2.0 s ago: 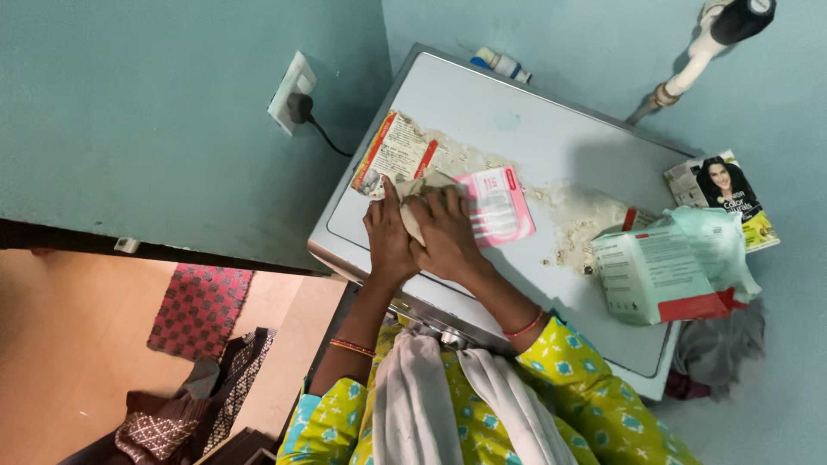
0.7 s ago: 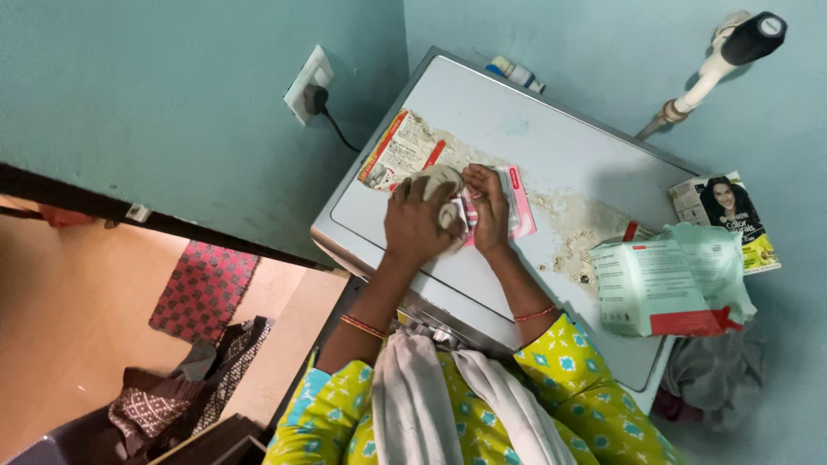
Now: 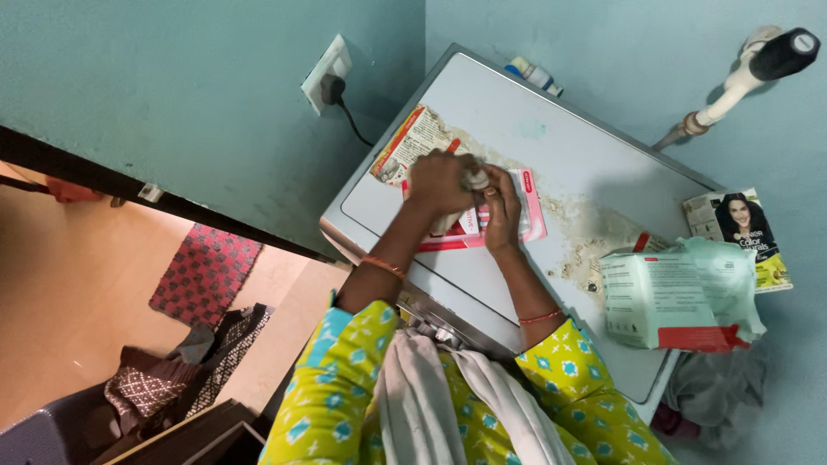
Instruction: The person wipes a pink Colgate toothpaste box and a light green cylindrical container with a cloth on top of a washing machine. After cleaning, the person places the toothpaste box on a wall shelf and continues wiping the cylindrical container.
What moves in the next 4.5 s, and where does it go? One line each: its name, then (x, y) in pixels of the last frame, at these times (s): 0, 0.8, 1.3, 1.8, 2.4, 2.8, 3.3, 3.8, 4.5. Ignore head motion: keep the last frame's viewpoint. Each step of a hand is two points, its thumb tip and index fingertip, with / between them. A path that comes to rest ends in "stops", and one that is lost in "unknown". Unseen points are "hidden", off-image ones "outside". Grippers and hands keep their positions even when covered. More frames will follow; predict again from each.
beige wiping cloth: (463, 189) (459, 191) (414, 200) (477, 215) (508, 189) (502, 177) (494, 193) (481, 193) (554, 218)
left hand: (479, 198)/(471, 173) (463, 202)/(467, 176) (411, 223)/(411, 198) (482, 227)/(479, 197) (469, 247)/(434, 174) stops
right hand: (490, 190)/(485, 167) (499, 188)/(499, 158) (497, 187)/(494, 162) (512, 185)/(502, 155) (509, 210)/(506, 177) (477, 210)/(476, 179) (486, 222)/(482, 182) (481, 214)/(469, 170) (546, 236)/(548, 183)

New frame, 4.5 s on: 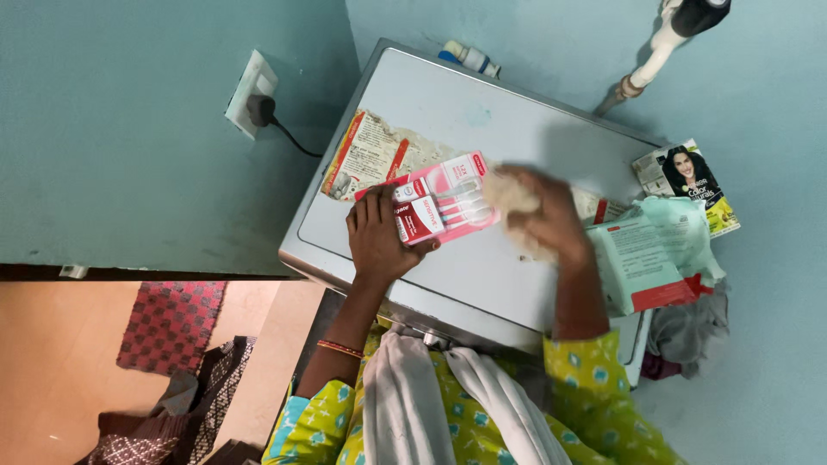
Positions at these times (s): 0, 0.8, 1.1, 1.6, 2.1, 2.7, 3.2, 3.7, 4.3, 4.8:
beige wiping cloth: (514, 204) (460, 262) (480, 250) (440, 282) (423, 285) (407, 210) (399, 221) (471, 199) (454, 148) (428, 184)
left hand: (442, 245)/(389, 186) (441, 244)/(390, 185) (422, 249)/(388, 182) (401, 265)/(392, 184) (387, 267)/(389, 184) (402, 255)/(388, 191) (390, 246)/(386, 193) (415, 260)/(391, 190) (424, 258)/(389, 189) (418, 251)/(365, 176)
right hand: (510, 223)/(502, 171) (454, 285)/(456, 236) (471, 268)/(469, 227) (420, 308)/(408, 262) (403, 309)/(394, 266) (400, 245)/(392, 207) (390, 232)/(387, 202) (452, 184)/(446, 161) (438, 183)/(434, 151) (430, 186)/(411, 129)

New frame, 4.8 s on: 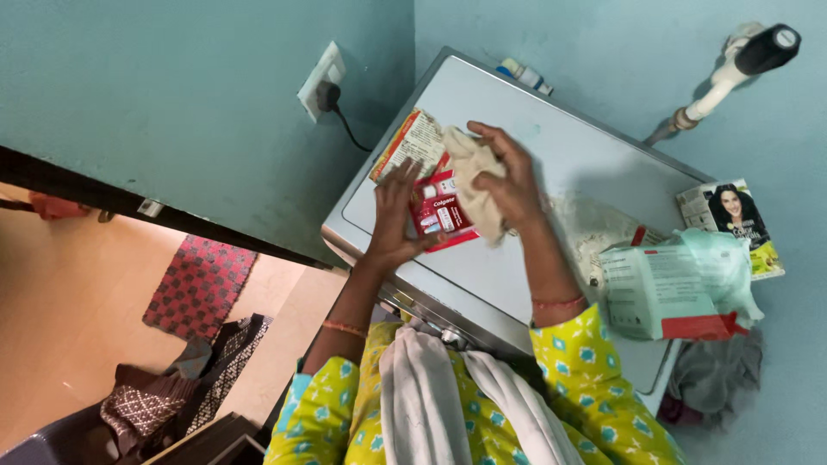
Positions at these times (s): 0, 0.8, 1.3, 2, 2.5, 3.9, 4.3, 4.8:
beige wiping cloth: (476, 181) (378, 225) (378, 225) (383, 220) (401, 257) (512, 208) (506, 194) (526, 192)
left hand: (454, 244)/(418, 164) (417, 244)/(413, 199) (419, 243)/(420, 192) (422, 233)/(417, 185) (437, 284)/(434, 245) (470, 238)/(437, 174) (470, 241)/(438, 169) (469, 238)/(441, 176)
right hand: (477, 182)/(468, 127) (447, 196)/(438, 180) (449, 195)/(439, 176) (452, 197)/(439, 175) (453, 198)/(444, 177) (448, 202)/(438, 189) (495, 184)/(487, 173) (508, 174)/(502, 163)

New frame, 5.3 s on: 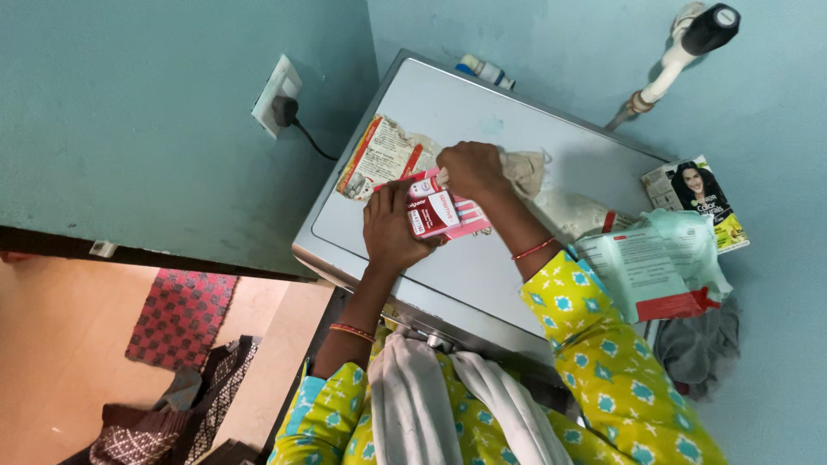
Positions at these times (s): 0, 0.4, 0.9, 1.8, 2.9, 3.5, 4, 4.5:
beige wiping cloth: (517, 173) (519, 187) (539, 249) (550, 256) (540, 214) (539, 210) (540, 175) (527, 210)
left hand: (442, 241)/(409, 181) (443, 241)/(410, 181) (445, 240)/(409, 180) (428, 250)/(413, 178) (447, 248)/(409, 183) (445, 248)/(409, 185) (444, 249)/(408, 185) (438, 246)/(405, 183)
right hand: (455, 178)/(451, 171) (458, 183)/(457, 182) (488, 247)/(476, 230) (492, 242)/(486, 227) (496, 197)/(477, 182) (482, 190)/(470, 182) (483, 154)/(482, 146) (472, 200)/(458, 197)

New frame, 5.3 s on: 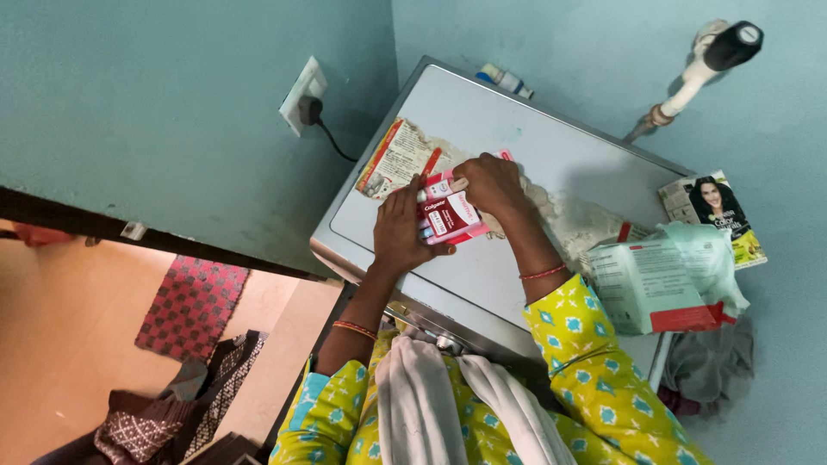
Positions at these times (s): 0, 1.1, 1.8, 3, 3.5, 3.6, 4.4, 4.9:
beige wiping cloth: (527, 201) (488, 202) (476, 182) (470, 209) (510, 193) (485, 195) (547, 182) (557, 186)
left hand: (458, 256)/(417, 177) (455, 260)/(399, 168) (450, 253)/(385, 165) (432, 221)/(423, 181) (450, 256)/(426, 188) stops
right hand: (474, 186)/(453, 176) (429, 212)/(417, 202) (405, 191)/(406, 185) (416, 234)/(418, 216) (472, 187)/(473, 175) (453, 201)/(451, 184) (498, 174)/(501, 162) (508, 183)/(495, 185)

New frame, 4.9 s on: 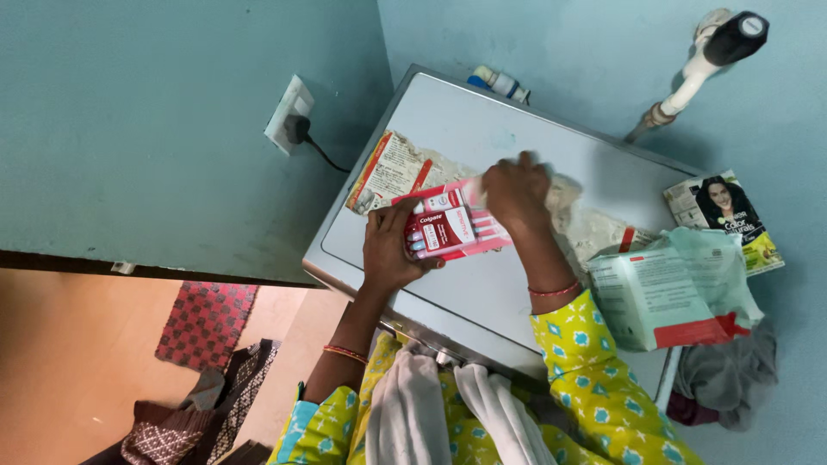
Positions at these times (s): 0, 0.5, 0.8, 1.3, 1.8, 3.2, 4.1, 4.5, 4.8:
pink Colgate toothbrush and toothpaste pack: (452, 220) (453, 219) (453, 211) (452, 200) (458, 197) (456, 199) (452, 212) stops
beige wiping cloth: (553, 196) (539, 201) (547, 211) (583, 208) (557, 219) (485, 192) (524, 198) (531, 217) (527, 238)
left hand: (442, 269)/(417, 202) (442, 263)/(415, 200) (440, 253)/(409, 196) (444, 248)/(404, 192) (433, 255)/(407, 193) (448, 252)/(399, 195) (447, 256)/(409, 197) (450, 255)/(412, 199) (448, 252)/(405, 198)
right hand: (503, 194)/(490, 196) (477, 215)/(471, 209) (498, 232)/(479, 221) (531, 201)/(525, 197) (495, 220)/(489, 212) (424, 207)/(426, 200) (472, 191)/(470, 182) (480, 213)/(463, 205) (498, 232)/(479, 223)

